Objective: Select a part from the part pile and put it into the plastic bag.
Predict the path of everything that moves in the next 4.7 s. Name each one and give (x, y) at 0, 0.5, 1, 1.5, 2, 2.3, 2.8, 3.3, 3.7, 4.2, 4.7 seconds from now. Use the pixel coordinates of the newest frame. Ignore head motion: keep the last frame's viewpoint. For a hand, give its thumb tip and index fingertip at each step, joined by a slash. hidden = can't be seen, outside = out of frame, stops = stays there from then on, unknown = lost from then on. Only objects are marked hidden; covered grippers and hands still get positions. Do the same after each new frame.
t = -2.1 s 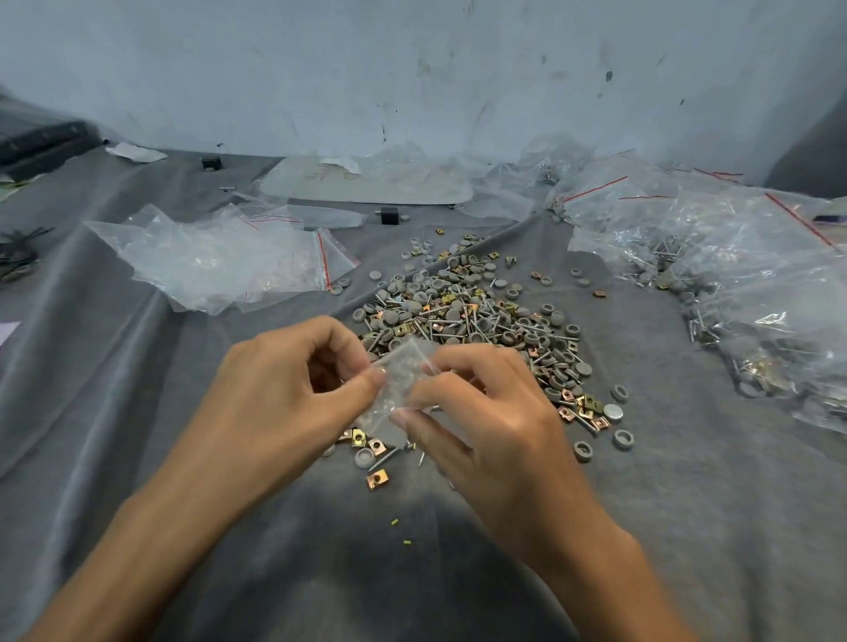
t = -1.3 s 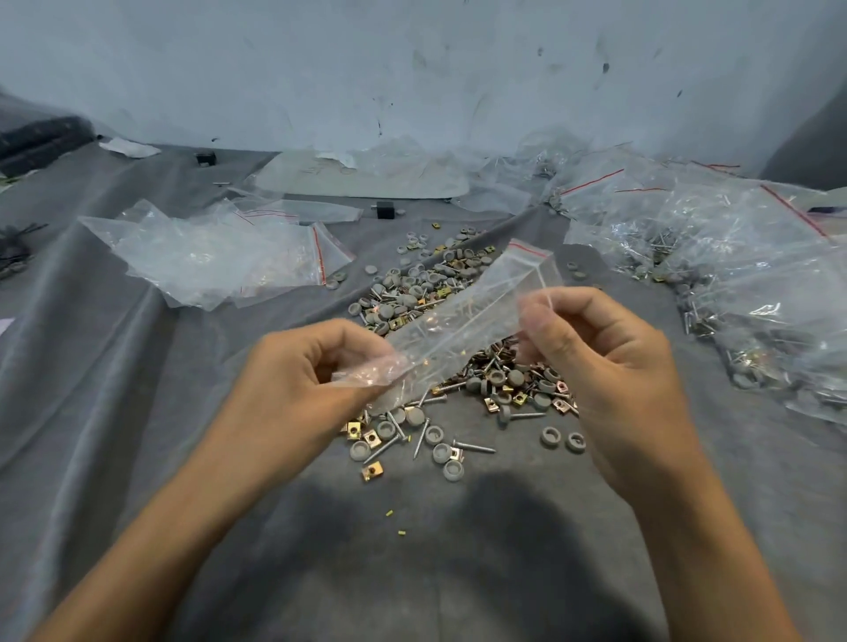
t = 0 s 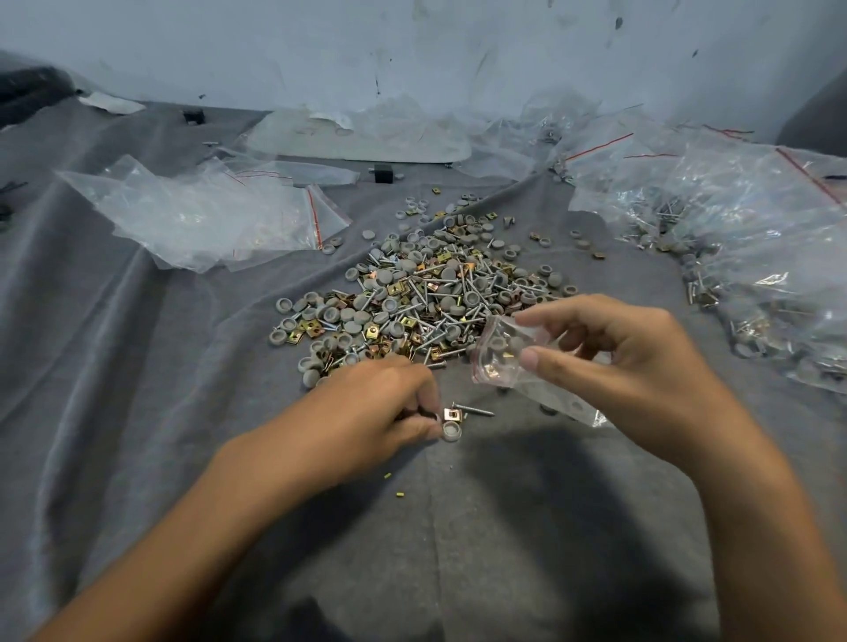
small clear zip bag with red stripe: (529, 371) (522, 386) (541, 365) (517, 386) (515, 340) (511, 354) (508, 362) (497, 367) (495, 376) (500, 365) (519, 351)
round grey plastic cap: (451, 432) (451, 432) (451, 432) (458, 351) hidden hidden hidden hidden hidden hidden hidden
left hand: (449, 427)/(437, 410) (488, 349)/(491, 348) (473, 391)/(447, 391) (470, 359)/(459, 347) (344, 338)/(340, 339) (338, 387)/(319, 364) (323, 378)/(325, 366) (341, 345)/(344, 333) (456, 355)/(442, 344) (378, 333)/(377, 331) (346, 417)/(339, 406)
right hand: (522, 359)/(517, 330) (506, 374)/(498, 331) (525, 338)/(520, 304) (509, 373)/(493, 336) (508, 294)/(495, 274) (516, 314)/(503, 290) (513, 334)/(501, 305) (501, 342)/(487, 316) (491, 350)/(478, 322) (504, 339)/(491, 311) (535, 316)/(522, 284)

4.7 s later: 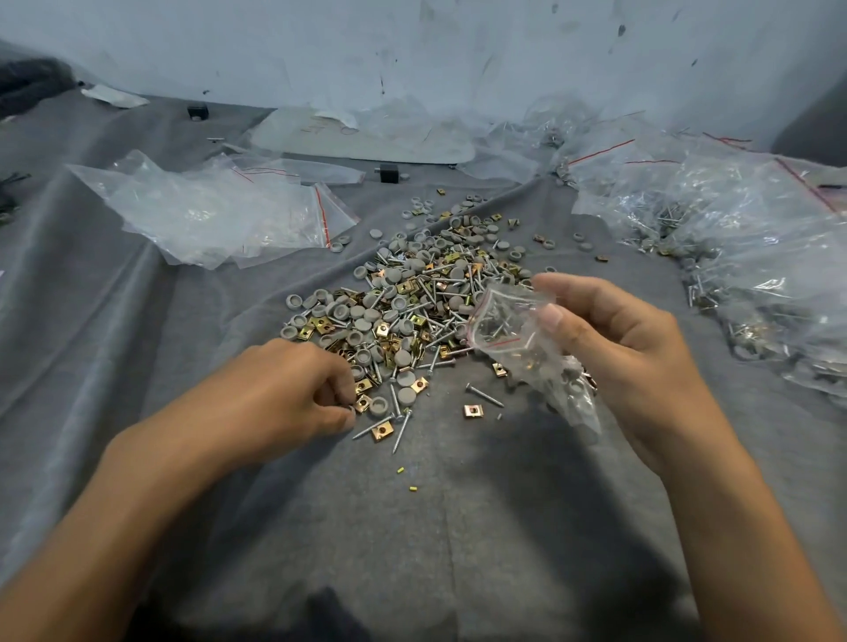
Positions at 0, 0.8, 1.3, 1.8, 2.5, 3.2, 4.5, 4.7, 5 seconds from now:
small clear zip bag with red stripe: (532, 349) (534, 367) (520, 375) (508, 391) (564, 329) (583, 321) (503, 357) (512, 354) (513, 354)
left hand: (358, 413)/(351, 402) (492, 413)/(486, 375) (460, 367)/(467, 357) (483, 419)/(486, 376) (453, 328)/(455, 321) (491, 314)/(493, 304) (451, 318)/(455, 317) (462, 327)/(466, 320) (447, 323)/(456, 311)
right hand: (548, 315)/(536, 284) (537, 322)/(524, 305) (528, 337)/(518, 336) (493, 375)/(480, 351) (592, 288)/(588, 295) (602, 293)/(596, 289) (512, 340)/(499, 329) (522, 336)/(513, 325) (524, 335)/(513, 327)

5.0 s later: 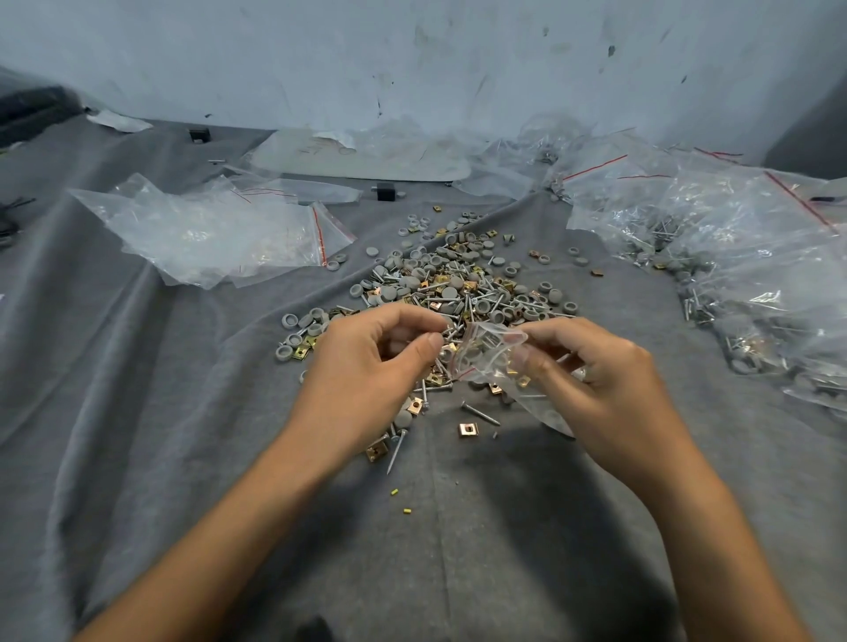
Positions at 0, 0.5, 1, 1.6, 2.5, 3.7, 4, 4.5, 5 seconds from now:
small clear zip bag with red stripe: (507, 372) (505, 378) (509, 374) (522, 370) (529, 358) (541, 356) (541, 357) (537, 356) (522, 363)
left hand: (440, 341)/(449, 330) (465, 351)/(480, 338) (470, 332)/(486, 325) (469, 333)/(487, 307) (460, 325)/(460, 346) (433, 302)/(422, 337) (449, 384)/(418, 386) (431, 378)/(419, 386) (416, 326)/(413, 336)
right hand: (517, 353)/(506, 345) (509, 356)/(496, 345) (513, 351)/(503, 343) (528, 338)/(514, 328) (550, 322)/(534, 311) (568, 321)/(557, 315) (567, 319)/(555, 314) (562, 323)/(549, 315) (536, 338)/(523, 330)

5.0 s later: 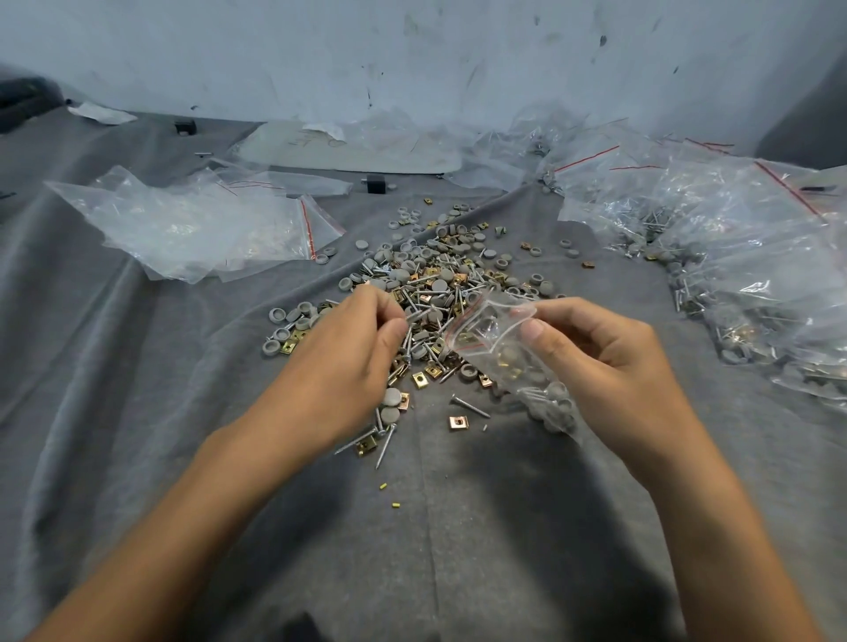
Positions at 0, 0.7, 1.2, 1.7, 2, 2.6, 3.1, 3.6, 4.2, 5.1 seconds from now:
small clear zip bag with red stripe: (511, 355) (503, 373) (553, 337) (594, 325) (582, 327) (570, 335) (526, 346) (495, 364) (497, 359) (510, 353)
left hand: (404, 319)/(401, 329) (449, 353)/(448, 346) (399, 309)/(411, 301) (437, 372)/(423, 365) (450, 363)/(440, 353) (455, 375)/(451, 366) (418, 343)/(408, 340) (443, 341)/(436, 337) (451, 337)/(449, 329) (420, 394)/(406, 394)
right hand: (525, 329)/(512, 321) (504, 340)/(492, 335) (592, 289)/(580, 291) (640, 278)/(622, 285) (624, 280)/(607, 283) (607, 282)/(591, 289) (554, 305)/(533, 308) (512, 329)/(495, 336) (518, 326)/(500, 332) (532, 316)/(509, 319)

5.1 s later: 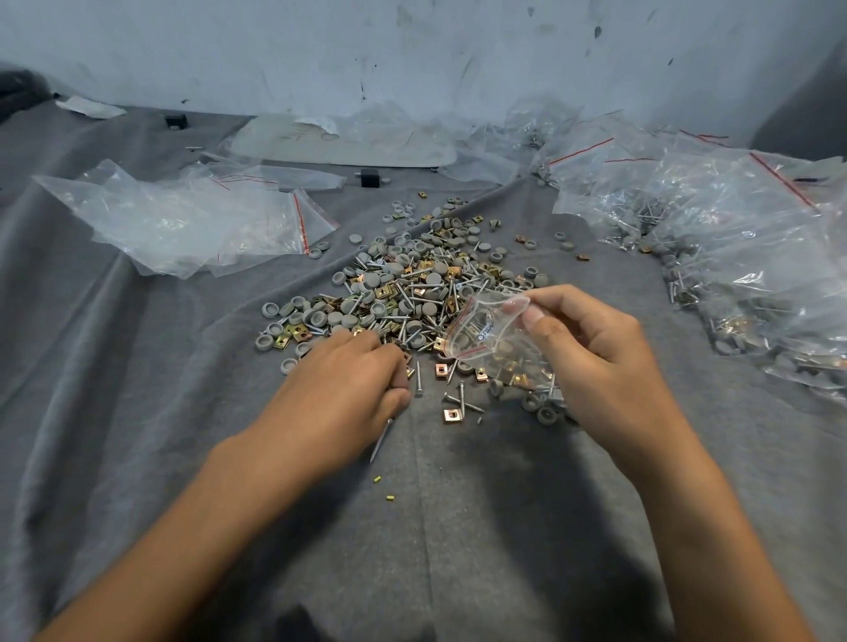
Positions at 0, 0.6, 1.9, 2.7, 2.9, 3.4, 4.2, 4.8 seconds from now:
small clear zip bag with red stripe: (503, 344) (489, 349) (491, 349) (492, 349) (493, 348) (493, 348) (561, 318) (502, 358)
left hand: (414, 387)/(400, 387) (424, 331)/(429, 319) (451, 397)/(446, 395) (427, 323)/(425, 337) (453, 359)/(444, 357) (428, 311)/(420, 330) (380, 285)/(396, 283) (463, 343)/(480, 308)
right hand: (525, 307)/(502, 310) (511, 316)/(491, 321) (518, 314)/(496, 317) (516, 314)/(493, 314) (518, 314)/(494, 316) (519, 315)/(498, 320) (607, 275)/(589, 271) (528, 301)/(499, 304)

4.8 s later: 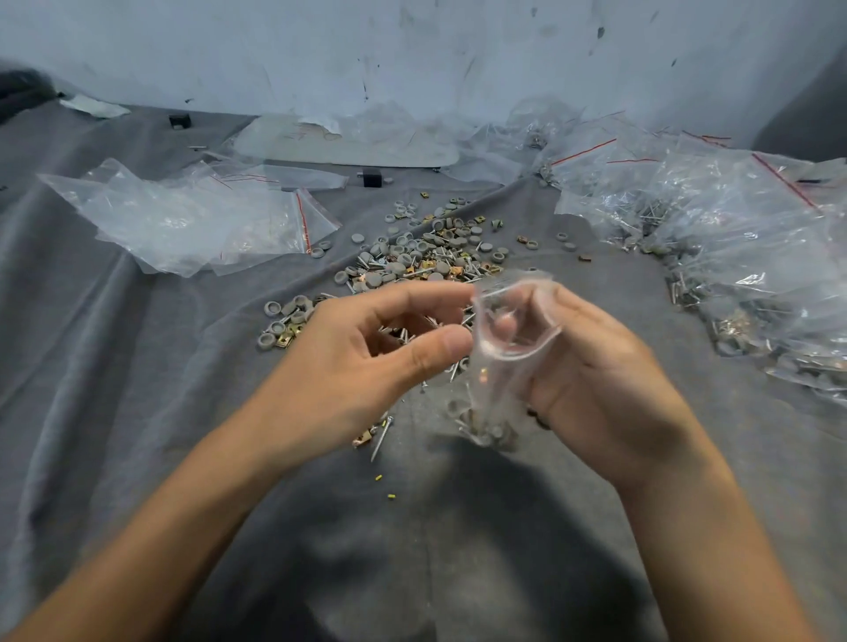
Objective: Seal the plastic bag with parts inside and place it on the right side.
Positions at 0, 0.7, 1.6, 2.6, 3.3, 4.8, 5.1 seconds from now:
small clear zip bag with red stripe: (503, 357) (448, 372) (454, 391) (438, 358) (430, 361) (442, 369) (428, 359)
left hand: (465, 342)/(482, 307) (443, 309)/(446, 300) (455, 330)/(456, 328) (401, 294)/(405, 301) (430, 322)/(433, 309) (441, 330)/(439, 317) (420, 312)/(415, 310)
right hand: (530, 301)/(500, 304) (480, 326)/(472, 267) (463, 344)/(472, 346) (492, 332)/(496, 334) (484, 330)/(480, 321) (515, 343)/(522, 343) (504, 344)/(505, 320)

